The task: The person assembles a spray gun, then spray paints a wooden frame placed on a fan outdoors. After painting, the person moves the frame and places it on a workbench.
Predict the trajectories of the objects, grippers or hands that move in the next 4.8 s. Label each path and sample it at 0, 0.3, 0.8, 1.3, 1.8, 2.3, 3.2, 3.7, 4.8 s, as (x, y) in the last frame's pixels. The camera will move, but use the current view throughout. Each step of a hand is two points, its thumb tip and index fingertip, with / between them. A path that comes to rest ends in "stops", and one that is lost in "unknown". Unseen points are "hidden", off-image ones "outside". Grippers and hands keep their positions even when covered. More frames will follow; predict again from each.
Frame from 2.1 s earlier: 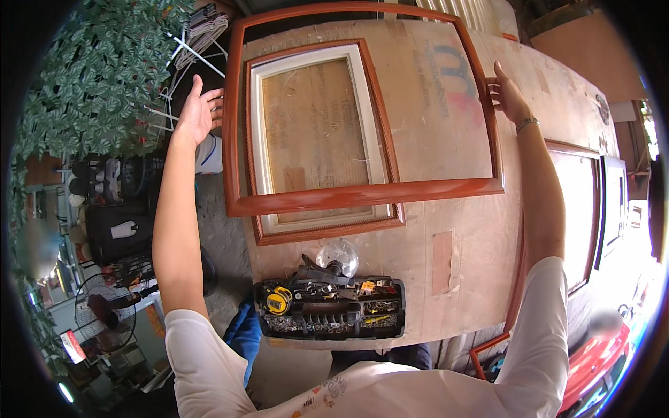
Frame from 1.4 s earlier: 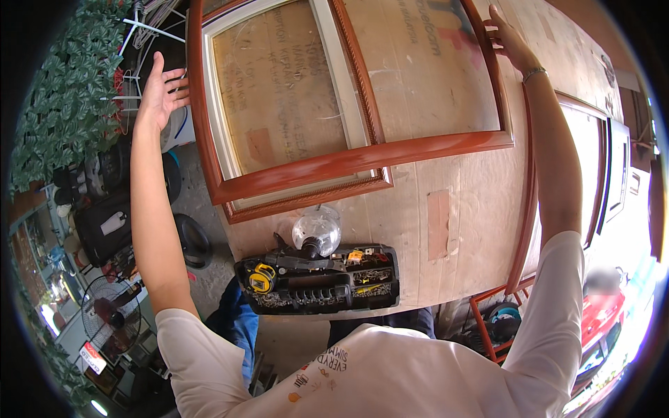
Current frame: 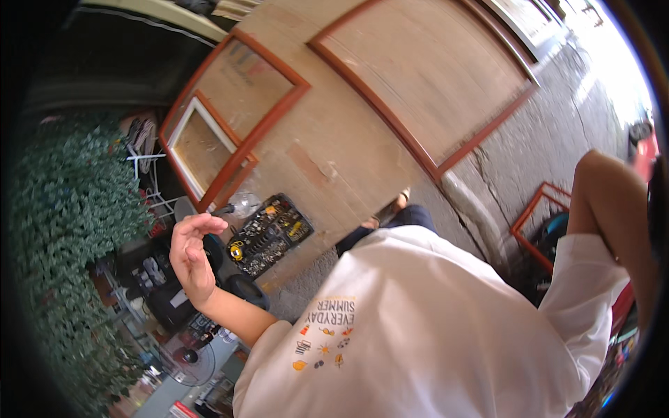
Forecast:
large reddish-brown wooden frame: (429, 73) (429, 73) (429, 73) (429, 73) (429, 73) (429, 73) (429, 73) (431, 67) outside
left hand: (191, 255)/(206, 214) (255, 220)/(275, 194) (407, 224)/(413, 232) (543, 177)/(535, 191) (565, 170)/(562, 175) (583, 182)/(575, 181) (505, 93)/(501, 101) (390, 142)/(365, 139) (422, 37)/(417, 35)
right hand: (464, 396)/(562, 196) (540, 248)/(561, 135) (614, 270)/(629, 224) unknown

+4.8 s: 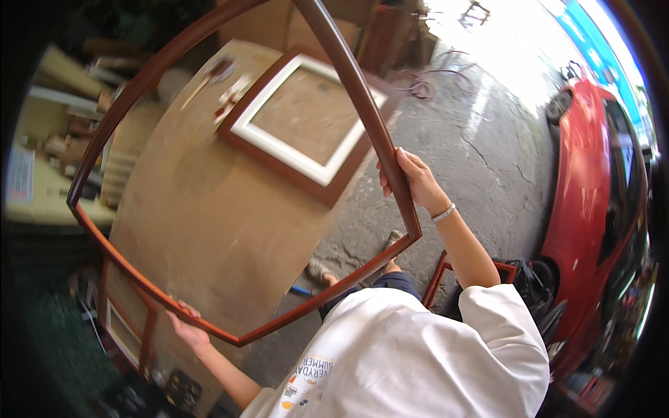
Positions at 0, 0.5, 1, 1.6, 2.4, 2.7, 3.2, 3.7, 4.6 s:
large reddish-brown wooden frame: (240, 167) (471, 75) (531, 63) (547, 47) (526, 9) outside outside outside outside
left hand: (165, 311)/(170, 296) (339, 107)/(345, 104) (471, 32)/(475, 37) (509, 16)/(512, 21) outside outside outside outside outside
right hand: (402, 147)/(381, 164) (554, 136)/(542, 135) (578, 119)/(570, 117) (579, 87)/(574, 86) (553, 30)/(549, 30) (540, 8)/(537, 10) outside outside outside

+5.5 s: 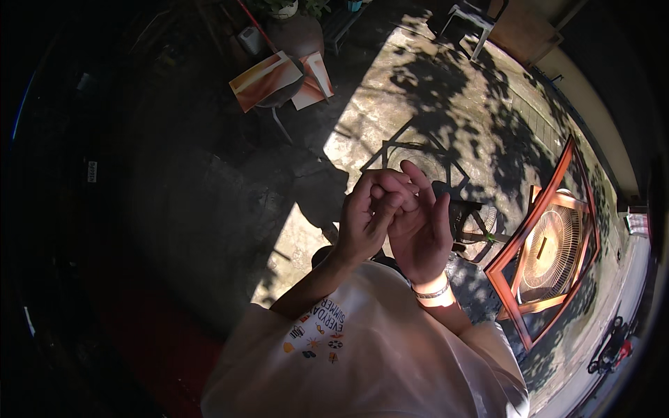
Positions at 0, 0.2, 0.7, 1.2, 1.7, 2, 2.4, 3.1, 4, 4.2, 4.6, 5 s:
metal spray gun with cup: hidden hidden hidden hidden hidden outside outside outside (153, 6) (133, 32) (88, 113) (63, 188)
red air hose: (239, 99) (239, 99) (239, 99) (239, 99) (239, 99) (239, 99) (239, 99) (239, 99) (150, 36) (142, 47) (149, 85) (175, 154)
left hand: (398, 192)/(400, 181) (265, 156)/(275, 149) (167, 116)/(180, 113) (146, 93)/(150, 86) (120, 72)/(125, 71) (130, 69)/(133, 72) (167, 17)/(169, 18) outside (156, 32)/(158, 24) (136, 61)/(142, 50) (120, 132)/(124, 133) (174, 144)/(177, 144)
right hand: (455, 194)/(407, 164) (318, 144)/(278, 135) (179, 113)/(183, 106) (145, 97)/(145, 79) (120, 82)/(123, 81) (130, 63)/(132, 65) (154, 32)/(156, 32) (153, 44)/(154, 45) (150, 13)/(158, 12) (136, 35)/(141, 37) (98, 101)/(102, 103) (71, 172)/(78, 178)

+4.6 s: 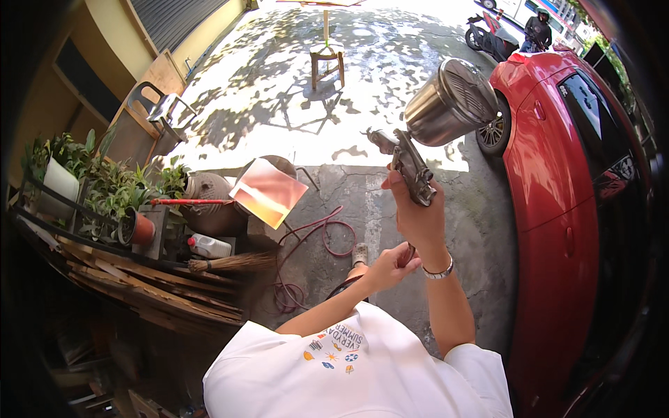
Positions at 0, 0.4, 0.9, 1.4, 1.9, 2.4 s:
metal spray gun with cup: (426, 141) (490, 50) (476, 6) outside outside outside
red air hose: (308, 251) (386, 206) (401, 155) (399, 92) (388, 83) (389, 67)
left hand: (413, 264)/(409, 255) (376, 214)/(373, 215) (370, 169)/(368, 170) (376, 99)/(375, 104) (361, 91)/(361, 96) (362, 72)/(362, 75)
right hand: (392, 173)/(390, 172) (475, 61)/(470, 67) (467, 11)/(467, 15) outside/(427, 3) (395, 2)/(394, 5) (386, 2)/(387, 3)

